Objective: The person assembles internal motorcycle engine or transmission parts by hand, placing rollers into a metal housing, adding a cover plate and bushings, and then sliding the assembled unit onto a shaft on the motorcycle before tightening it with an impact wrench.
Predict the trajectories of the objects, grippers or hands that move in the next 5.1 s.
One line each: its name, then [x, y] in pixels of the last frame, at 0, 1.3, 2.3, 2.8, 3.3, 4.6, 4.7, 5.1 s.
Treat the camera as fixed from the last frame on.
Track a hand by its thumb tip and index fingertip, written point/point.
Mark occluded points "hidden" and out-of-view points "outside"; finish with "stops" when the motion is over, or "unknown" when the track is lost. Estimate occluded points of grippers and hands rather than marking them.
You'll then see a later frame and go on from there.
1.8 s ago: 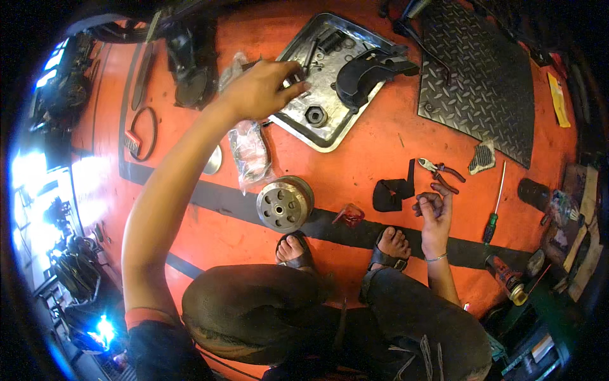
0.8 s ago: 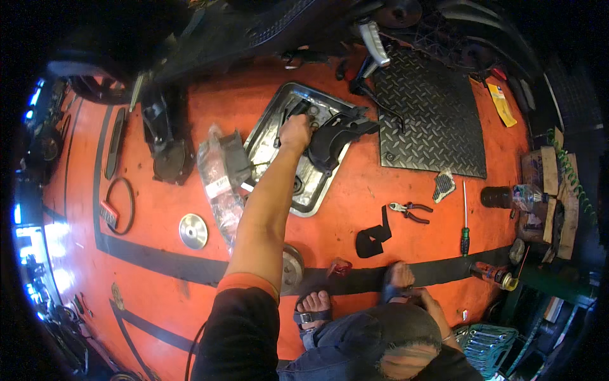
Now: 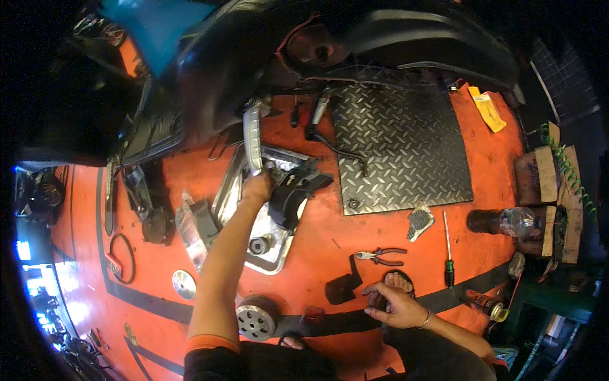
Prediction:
left hand: [265, 183]/[264, 180] [314, 60]/[314, 60] [310, 58]/[315, 52] [320, 53]/[314, 49] [331, 63]/[310, 48] [306, 320]/[300, 314] [305, 319]/[302, 313] [299, 314]/[304, 311]
right hand: [368, 311]/[366, 295] [390, 288]/[394, 268] [410, 279]/[418, 262] [410, 282]/[416, 265] [407, 283]/[413, 267] [331, 318]/[317, 308] [331, 316]/[318, 307] [330, 309]/[319, 298]

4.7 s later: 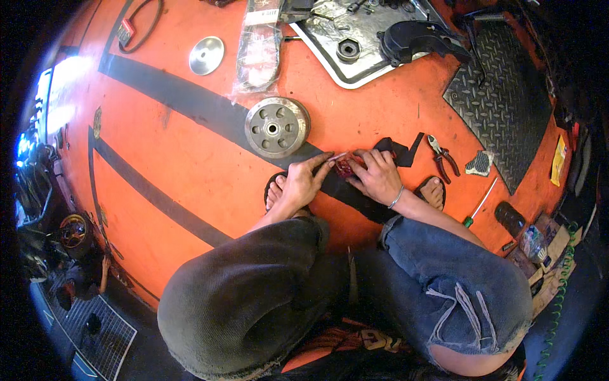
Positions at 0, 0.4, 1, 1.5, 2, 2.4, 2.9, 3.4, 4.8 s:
round metal clutch pulley assembly: [277, 128] [277, 128] [277, 128] [277, 128] [277, 128] [277, 128] [276, 129] [241, 149] [236, 217]
small red grease packet: [344, 165] [340, 152] [341, 149] [344, 148] [344, 150] [347, 155] stops
left hand: [331, 163]/[328, 155] [323, 154]/[326, 156] [319, 152]/[328, 156] [323, 153]/[333, 155] [324, 153]/[328, 152] [280, 150]/[272, 155] [243, 119]/[261, 122] [201, 137]/[236, 99] [195, 141]/[251, 129]
right hand: [354, 179]/[351, 160] [358, 171]/[359, 152] [361, 165]/[358, 152] [363, 166]/[355, 154] [371, 167]/[362, 152] [379, 167]/[391, 152] [290, 106]/[301, 72] [309, 291]/[221, 158] [321, 280]/[283, 208]

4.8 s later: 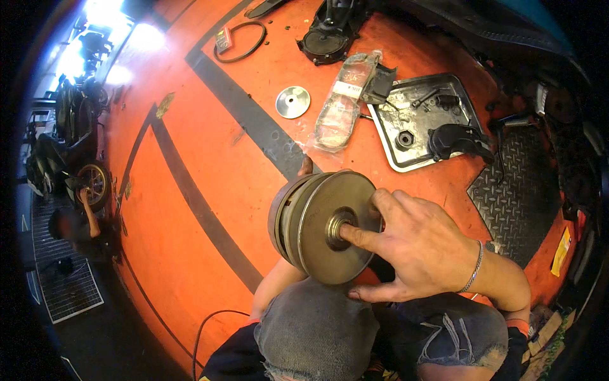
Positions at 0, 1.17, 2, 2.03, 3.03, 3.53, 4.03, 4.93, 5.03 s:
round metal clutch pulley assembly: [324, 227] [326, 228] [322, 230] [322, 230] [323, 235] [327, 239] hidden hidden hidden
left hand: [305, 166]/[350, 176] [299, 169]/[344, 180] [293, 171]/[336, 183] [293, 171]/[336, 183] [290, 168]/[336, 187] [291, 168]/[340, 191] unknown
right hand: [364, 289]/[355, 231] [374, 296]/[356, 231] [355, 287]/[335, 246] [351, 293]/[333, 249] [353, 306]/[333, 259] [389, 316]/[348, 250] [394, 310]/[353, 247] [398, 238]/[388, 224] [395, 236]/[385, 223]

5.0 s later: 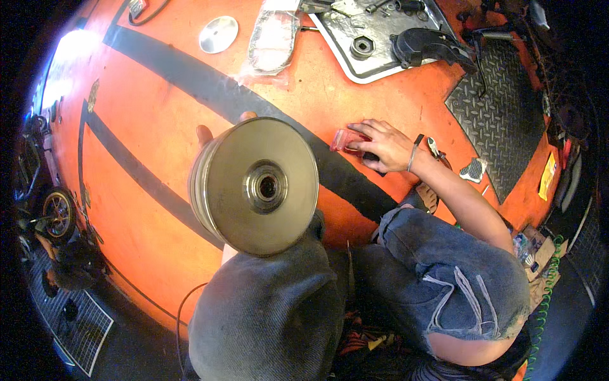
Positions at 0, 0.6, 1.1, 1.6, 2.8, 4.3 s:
round metal clutch pulley assembly: hidden hidden hidden hidden [270, 182] [282, 191]
small red grease packet: [346, 141] [346, 137] [346, 137] [346, 132] [351, 121] [351, 121]
right hand: [367, 159]/[353, 146] [357, 160]/[345, 144] [356, 160]/[346, 145] [359, 152]/[356, 142] [439, 195]/[346, 169] [360, 275]/[327, 194]

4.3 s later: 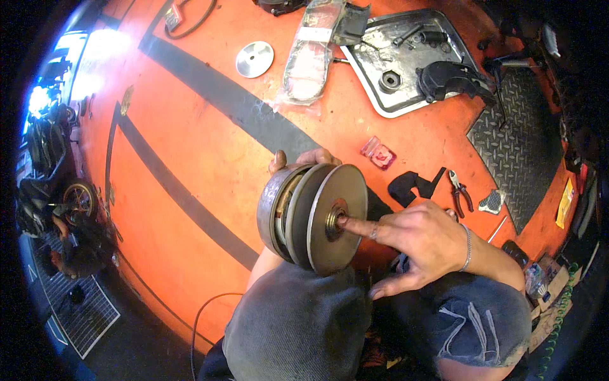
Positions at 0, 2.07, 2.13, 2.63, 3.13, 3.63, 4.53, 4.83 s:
round metal clutch pulley assembly: [312, 218] [370, 232] [368, 235] [380, 241] [384, 238] [354, 219] [283, 149] [280, 137]
left hand: [271, 142]/[318, 157] [353, 299]/[356, 249] [363, 283]/[358, 268] [375, 276]/[372, 263] [368, 312]/[370, 237] [271, 185]/[326, 184] [286, 125]/[277, 124] [283, 105]/[274, 111]
right hand: [377, 298]/[353, 224] [426, 271]/[370, 251] [431, 272]/[376, 254] [465, 279]/[401, 262] [481, 278]/[418, 249] [397, 292]/[403, 194] [402, 198]/[405, 185] [409, 195]/[416, 201]

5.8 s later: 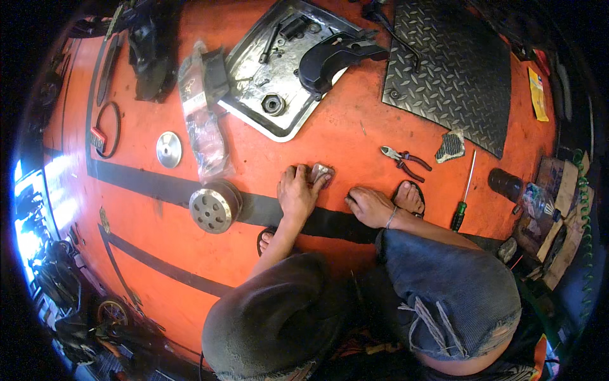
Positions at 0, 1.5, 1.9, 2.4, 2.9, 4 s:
small red grease packet: [321, 175] [383, 204] [444, 208] hidden hidden hidden
black cloth rag: [353, 196] [360, 180] [371, 185] [376, 189] [378, 195] [324, 180]
left hand: [324, 178]/[308, 172] [356, 216]/[359, 190] [347, 208]/[349, 183] [345, 201]/[344, 181] [367, 202]/[365, 189] [312, 205]/[312, 184]
right hand: [348, 201]/[355, 201] [374, 206]/[371, 189] [434, 211]/[431, 204] [393, 198]/[399, 175] [387, 200]/[389, 186] [322, 209]/[303, 185]

